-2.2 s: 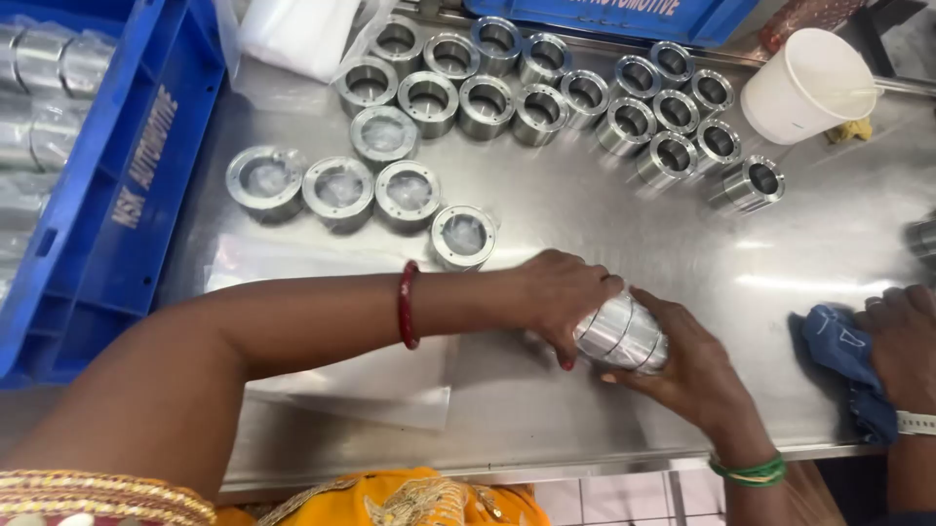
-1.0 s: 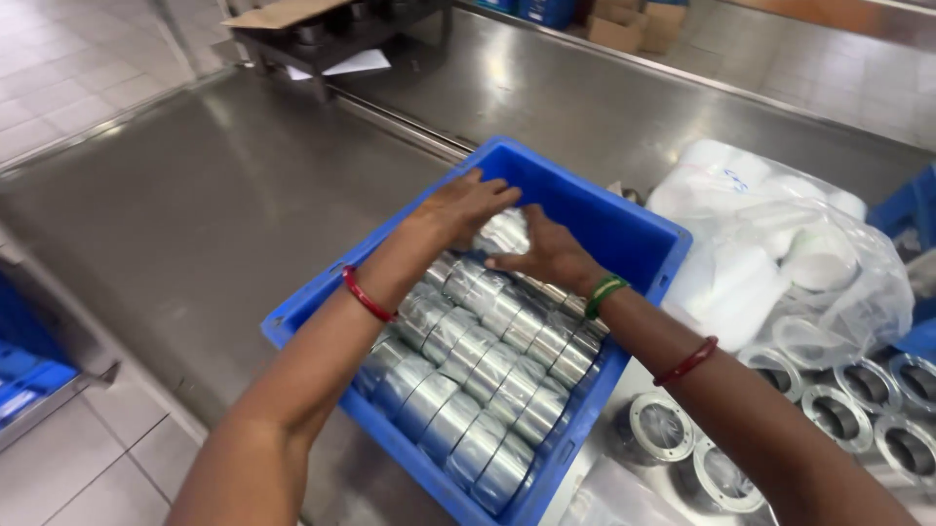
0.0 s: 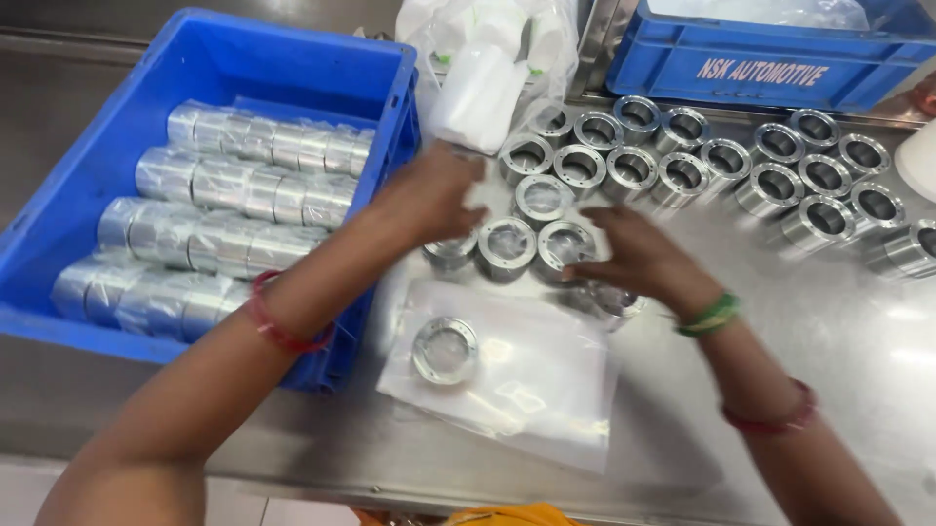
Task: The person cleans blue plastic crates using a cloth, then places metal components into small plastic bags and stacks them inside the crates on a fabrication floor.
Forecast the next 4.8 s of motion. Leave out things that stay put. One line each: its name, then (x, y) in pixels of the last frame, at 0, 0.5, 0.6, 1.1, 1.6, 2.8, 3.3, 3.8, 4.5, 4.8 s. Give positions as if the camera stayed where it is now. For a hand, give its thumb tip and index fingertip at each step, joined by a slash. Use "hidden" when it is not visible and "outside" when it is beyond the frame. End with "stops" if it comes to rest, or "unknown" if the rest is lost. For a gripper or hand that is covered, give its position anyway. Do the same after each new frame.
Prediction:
plastic-wrapped metal ring: (507, 245) (516, 251) (525, 244) (544, 178) (603, 236) (320, 108) (321, 116) (319, 115) (317, 99) (317, 99)
plastic-wrapped metal ring: (543, 197) (543, 197) (543, 197) (550, 192) (618, 241) (337, 110) (333, 117) (343, 121) (341, 103) (341, 103)
plastic-wrapped metal ring: (565, 248) (651, 214) (664, 239) (641, 292) (751, 309) (361, 116) (356, 119) (368, 130) hidden hidden
plastic-wrapped metal ring: (614, 298) (614, 298) (614, 298) (620, 308) (708, 316) (364, 112) (358, 120) (366, 126) (364, 105) (364, 105)
left hand: (482, 216)/(478, 178) (516, 284)/(514, 224) (526, 277)/(519, 211) (563, 220)/(557, 145) (604, 271)/(607, 207) (298, 125)/(325, 52) (351, 130)/(336, 97) (357, 136)/(351, 103) (410, 125)/(406, 125) (402, 119)/(398, 119)
right hand: (564, 278)/(580, 208) (629, 230)/(622, 198) (641, 270)/(632, 228) (639, 326)/(618, 290) (711, 332)/(715, 295) (347, 157)/(323, 59) (344, 135)/(326, 92) (353, 105)/(349, 93) (521, 161)/(522, 158) (531, 131)/(547, 104)

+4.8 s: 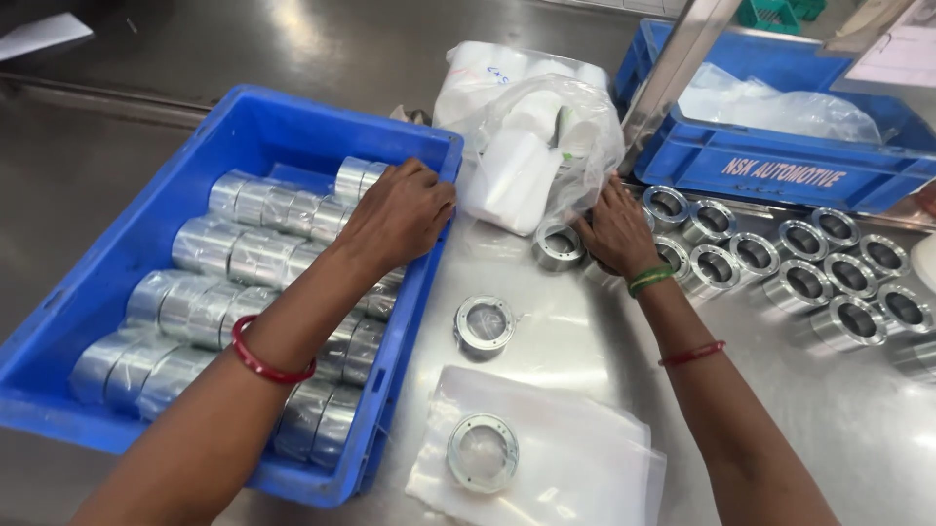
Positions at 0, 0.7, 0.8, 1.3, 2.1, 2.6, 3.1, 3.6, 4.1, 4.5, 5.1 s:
shiny metal ring: hidden (652, 323) (677, 348) (721, 389) (759, 518) (737, 518) (711, 519) outside (626, 398) (746, 475) (746, 475)
shiny metal ring: (559, 244) (606, 290) (629, 316) (670, 353) (670, 353) (670, 353) (670, 353) (670, 353) (638, 339) (742, 497) (703, 496)
shiny metal ring: hidden (644, 260) (671, 288) (730, 342) stops
shiny metal ring: (665, 260) (722, 322) (749, 358) (799, 421) (833, 448) stops
shiny metal ring: hidden (713, 287) (740, 324) (804, 391) stops
left hand: (447, 208)/(442, 207) (650, 501)/(644, 459) outside/(654, 513) outside (652, 513)/(637, 512) (744, 507)/(717, 492) (641, 510)/(624, 462) outside/(670, 483) (613, 524)/(613, 517) outside/(626, 510) (716, 504)/(686, 492)
right hand: (566, 216)/(581, 190) (606, 274)/(614, 230) (631, 299)/(635, 255) (772, 433)/(787, 421) (755, 513)/(736, 447) outside/(685, 484) (678, 507)/(687, 501) (684, 469)/(702, 432) (596, 332)/(591, 314) (709, 510)/(718, 440) outside/(678, 470)

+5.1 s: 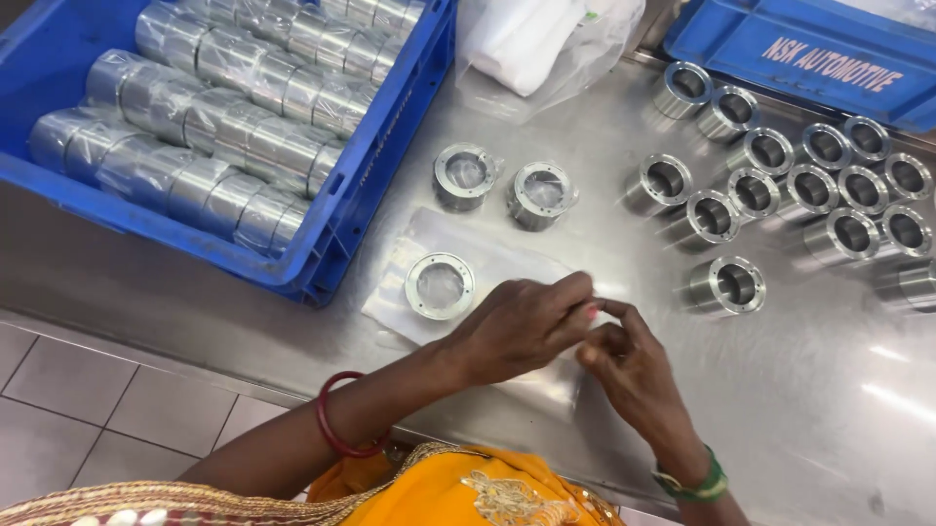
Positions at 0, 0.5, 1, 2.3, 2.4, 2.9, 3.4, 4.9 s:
shiny metal ring: (597, 321) (558, 312) (601, 309) (552, 223) stops
shiny metal ring: (660, 183) (660, 183) (660, 183) (645, 324) (649, 333) (533, 303) (561, 304) (607, 196)
shiny metal ring: (728, 286) (728, 286) (728, 286) (728, 286) (728, 286) (728, 286) (728, 286) (662, 326)
left hand: (594, 314)/(573, 305) (542, 343)/(552, 279) (618, 347)/(575, 310) (551, 362)/(544, 348) (554, 352)/(546, 345) (632, 327)/(611, 317) (538, 335)/(531, 296) (546, 369)/(537, 344)
right hand: (578, 348)/(592, 308) (588, 332)/(595, 333) (578, 363)/(614, 288) (614, 337)/(644, 280) (633, 339)/(650, 287) (576, 374)/(613, 309) (589, 339)/(591, 356) (621, 339)/(678, 287)

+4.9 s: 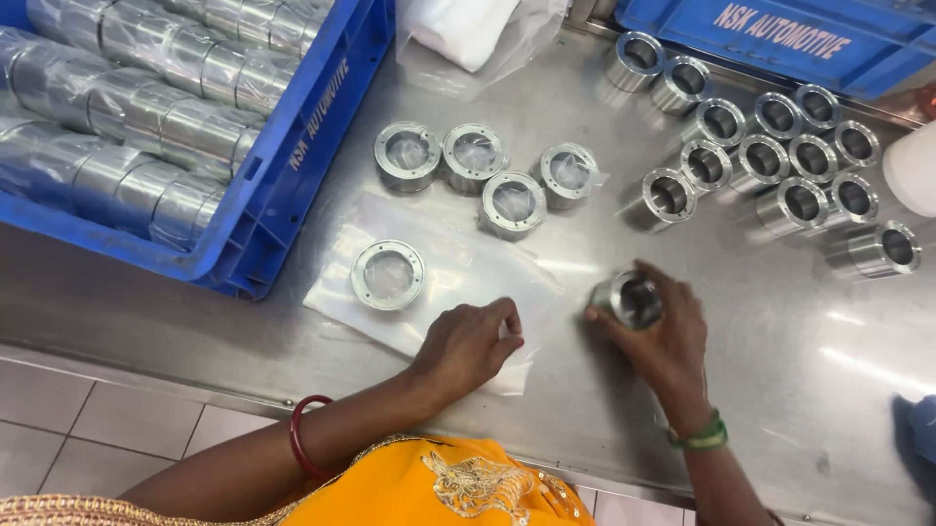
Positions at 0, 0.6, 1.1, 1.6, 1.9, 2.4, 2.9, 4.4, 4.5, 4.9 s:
shiny metal ring: (474, 155) (474, 155) (474, 155) (474, 155) (474, 155) (474, 155) (474, 155) (490, 183) (499, 164) (534, 210)
shiny metal ring: (512, 205) (512, 205) (512, 205) (512, 205) (512, 205) (512, 205) (512, 205) hidden (518, 169) (563, 222)
shiny metal ring: (566, 174) (566, 174) (566, 174) (566, 174) (566, 174) (566, 174) (566, 174) (578, 161) (582, 208) (592, 237)
shiny metal ring: (629, 301) (505, 295) (560, 317) (598, 311) (566, 232) (525, 187) (514, 180) (593, 143) (604, 192) (621, 247)
left hand: (518, 348)/(509, 324) (628, 323)/(627, 300) (532, 349)/(535, 306) (583, 321)/(563, 298) (518, 311)/(505, 261) (490, 314)/(487, 273) (520, 345)/(529, 308) (512, 222)/(539, 140) (515, 208)/(528, 135) (554, 249)/(566, 187)
right hand: (590, 316)/(644, 264) (550, 346)/(581, 303) (568, 341)/(565, 343) (575, 321)/(627, 280) (575, 190)/(594, 177) (481, 232)/(544, 140) (482, 226)/(524, 130) (574, 173)/(572, 134) (586, 220)/(589, 179) (581, 271)/(594, 198)

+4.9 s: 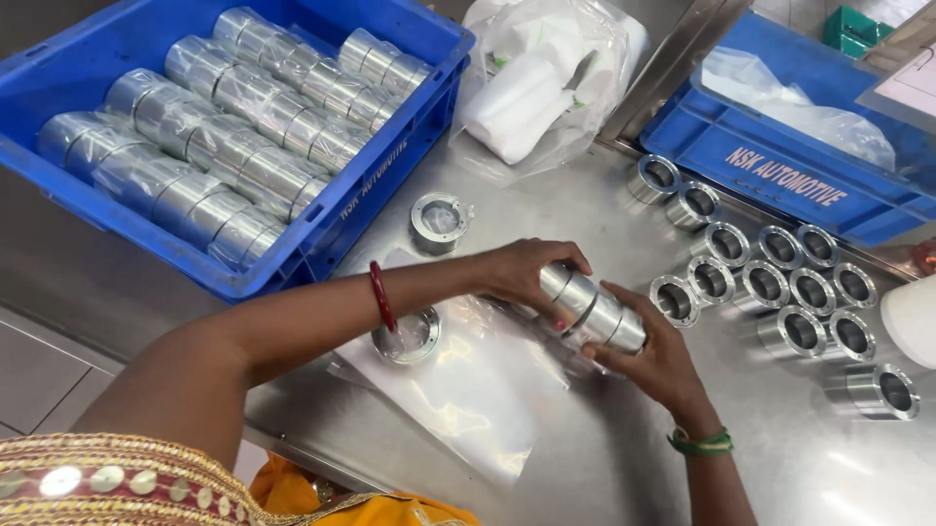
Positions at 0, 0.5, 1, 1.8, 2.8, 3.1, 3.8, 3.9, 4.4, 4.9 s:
shiny metal ring: (553, 282) (560, 227) outside (294, 1) hidden hidden hidden hidden hidden hidden
shiny metal ring: (578, 298) (569, 236) outside (309, 11) hidden hidden hidden hidden hidden hidden
shiny metal ring: (603, 317) (579, 245) outside (326, 23) hidden hidden hidden hidden hidden hidden
shiny metal ring: (627, 332) (593, 252) (340, 1) (356, 47) hidden hidden hidden hidden hidden hidden
shiny metal ring: (850, 336) (850, 336) (850, 336) (850, 336) (850, 336) (830, 344) (798, 357) (795, 375) (721, 384) (566, 411)
shiny metal ring: (812, 289) (812, 289) (812, 289) (812, 289) (812, 289) (793, 292) (763, 295) (760, 312) (677, 315) (677, 315)
shiny metal ring: (815, 245) (815, 245) (815, 245) (815, 245) (815, 245) (832, 232) (779, 255) (782, 271) (724, 270) (724, 270)
left hand: (565, 321)/(583, 267) (528, 234)/(588, 187) outside (308, 33)/(333, 16) (453, 387)/(470, 370) (619, 497)/(634, 481) (810, 250)/(854, 240) (707, 357)/(737, 333) (508, 398)/(502, 390) (509, 393)/(499, 397)
right hand: (587, 347)/(608, 282) (555, 281)/(591, 202) (312, 25)/outside (348, 46)/(338, 17) (766, 268)/(799, 253) (837, 229)/(864, 220) outside (914, 313)/(910, 305) (680, 391)/(742, 343) (567, 439)/(574, 379)

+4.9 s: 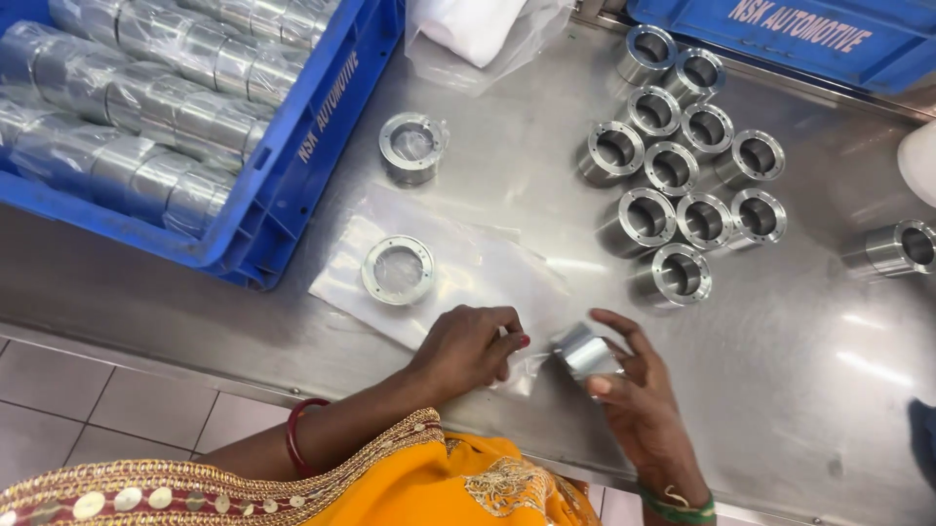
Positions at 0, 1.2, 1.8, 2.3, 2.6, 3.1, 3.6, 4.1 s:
shiny metal ring: (588, 355) (571, 309) (531, 240) (518, 190) stops
shiny metal ring: (674, 276) (674, 276) (674, 276) (671, 275) (643, 287) (595, 303) (549, 319) (608, 353)
left hand: (525, 340)/(517, 346) (571, 324)/(550, 289) (516, 407)/(532, 359) (511, 370)/(482, 363) (522, 345)/(512, 347) (552, 312)/(540, 307) (522, 358)/(529, 291) (612, 412)/(587, 361)
right hand: (594, 381)/(595, 314) (577, 357)/(568, 332) (543, 208)/(556, 198) (652, 271)/(733, 249) (616, 307)/(671, 264) (549, 348)/(576, 312) (569, 347)/(578, 334) (584, 361)/(633, 328)

